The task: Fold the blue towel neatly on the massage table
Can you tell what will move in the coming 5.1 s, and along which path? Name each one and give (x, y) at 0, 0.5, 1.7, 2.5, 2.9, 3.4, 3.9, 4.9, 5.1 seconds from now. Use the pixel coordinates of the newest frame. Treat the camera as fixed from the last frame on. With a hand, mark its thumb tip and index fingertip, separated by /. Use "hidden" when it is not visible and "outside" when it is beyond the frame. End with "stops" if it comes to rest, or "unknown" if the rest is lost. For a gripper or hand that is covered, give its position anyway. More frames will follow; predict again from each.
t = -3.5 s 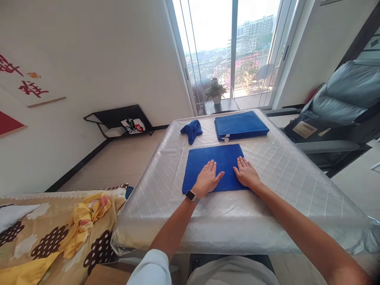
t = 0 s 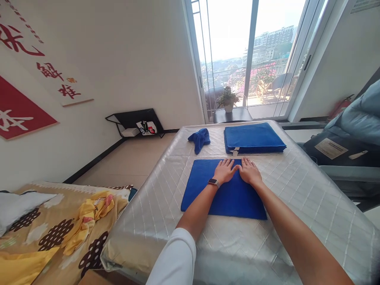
left hand: (237, 166)/(234, 160) (207, 163)/(202, 158) (210, 175)/(203, 167) (244, 195)/(241, 179) (224, 198)/(221, 184) (203, 200)/(198, 185) (207, 195)/(199, 182) (205, 176)/(198, 168) (205, 176)/(198, 169)
right hand: (240, 166)/(243, 158) (240, 166)/(243, 159) (239, 175)/(244, 166) (242, 197)/(245, 184) (240, 196)/(245, 183) (241, 195)/(246, 183) (240, 180)/(245, 171) (240, 181)/(245, 170) (239, 177)/(243, 168)

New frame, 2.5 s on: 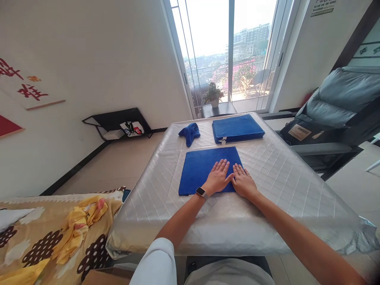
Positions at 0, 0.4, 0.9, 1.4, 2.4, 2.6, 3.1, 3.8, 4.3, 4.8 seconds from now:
left hand: (233, 174)/(229, 162) (217, 180)/(213, 170) (198, 185)/(193, 173) (201, 180)/(193, 171) (198, 165)/(191, 159) (198, 165)/(191, 160) (189, 163)/(182, 160) (233, 151)/(230, 148) (198, 155)/(192, 151) (199, 155)/(192, 151)
right hand: (232, 177)/(233, 167) (230, 176)/(233, 166) (231, 176)/(234, 166) (229, 164)/(232, 157) (229, 164)/(232, 156) (228, 162)/(231, 154) (226, 154)/(230, 148) (229, 155)/(230, 148) (227, 154)/(231, 148) (226, 152)/(229, 146)

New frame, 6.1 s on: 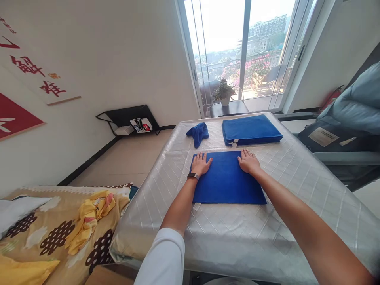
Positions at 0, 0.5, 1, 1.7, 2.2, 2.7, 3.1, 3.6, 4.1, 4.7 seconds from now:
left hand: (211, 159)/(205, 153) (210, 158)/(203, 153) (246, 162)/(242, 156) (206, 169)/(199, 162) (242, 180)/(237, 167) (212, 184)/(205, 173) (204, 188)/(197, 176) (256, 204)/(250, 185) (205, 198)/(197, 183) (205, 198)/(198, 183)

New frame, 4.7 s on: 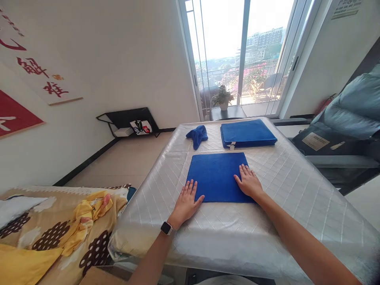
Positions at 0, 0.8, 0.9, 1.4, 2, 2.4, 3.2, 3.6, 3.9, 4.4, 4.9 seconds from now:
left hand: (203, 197)/(196, 182) (230, 178)/(227, 167) (218, 174)/(213, 165) (203, 169)/(197, 163) (203, 171)/(197, 163) (224, 164)/(220, 157) (205, 159)/(199, 154) (205, 159)/(200, 154) (205, 158)/(199, 152) (245, 161)/(242, 155) (204, 161)/(198, 156)
right hand: (235, 175)/(240, 166) (237, 176)/(240, 167) (237, 176)/(240, 167) (235, 170)/(239, 162) (234, 160)/(238, 153) (235, 159)/(238, 153) (235, 160)/(238, 153) (235, 160)/(238, 153) (236, 159)/(238, 153) (237, 163)/(237, 155) (235, 159)/(238, 153)

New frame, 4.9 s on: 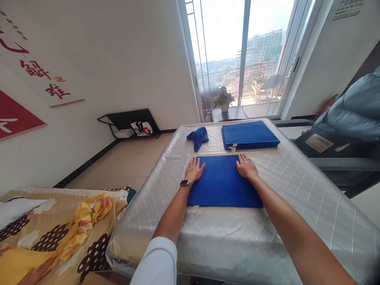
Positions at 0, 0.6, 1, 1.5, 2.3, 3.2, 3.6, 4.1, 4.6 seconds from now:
left hand: (204, 164)/(198, 158) (205, 164)/(198, 158) (237, 165)/(237, 160) (213, 172)/(208, 165) (202, 173)/(195, 166) (254, 192)/(248, 177) (215, 186)/(210, 175) (200, 195)/(194, 182) (205, 203)/(203, 197)
right hand: (237, 161)/(240, 155) (237, 171)/(241, 164) (238, 172)/(241, 164) (237, 171)/(241, 163) (241, 169)/(242, 161) (244, 189)/(242, 177) (242, 187)/(244, 176) (248, 197)/(246, 184) (262, 206)/(257, 204)

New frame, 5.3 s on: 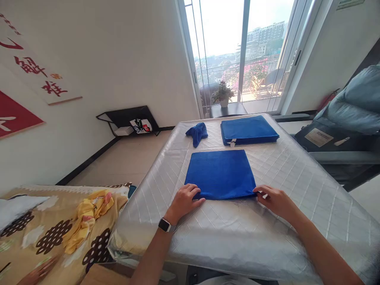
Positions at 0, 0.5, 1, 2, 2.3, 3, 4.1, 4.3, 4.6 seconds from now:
flat blue towel with white tag: (220, 173) (219, 171) (223, 170) (252, 228) (246, 238) (248, 252) (225, 173) stops
left hand: (203, 198)/(202, 193) (199, 197)/(201, 194) (193, 194)/(198, 190) (149, 201)/(150, 199) (163, 190)/(164, 195) (171, 185)/(167, 201) (193, 189)/(192, 188) (194, 190)/(191, 189) (195, 192)/(193, 191)
right hand: (259, 193)/(253, 193) (259, 191)/(253, 188) (268, 184)/(263, 178) unknown

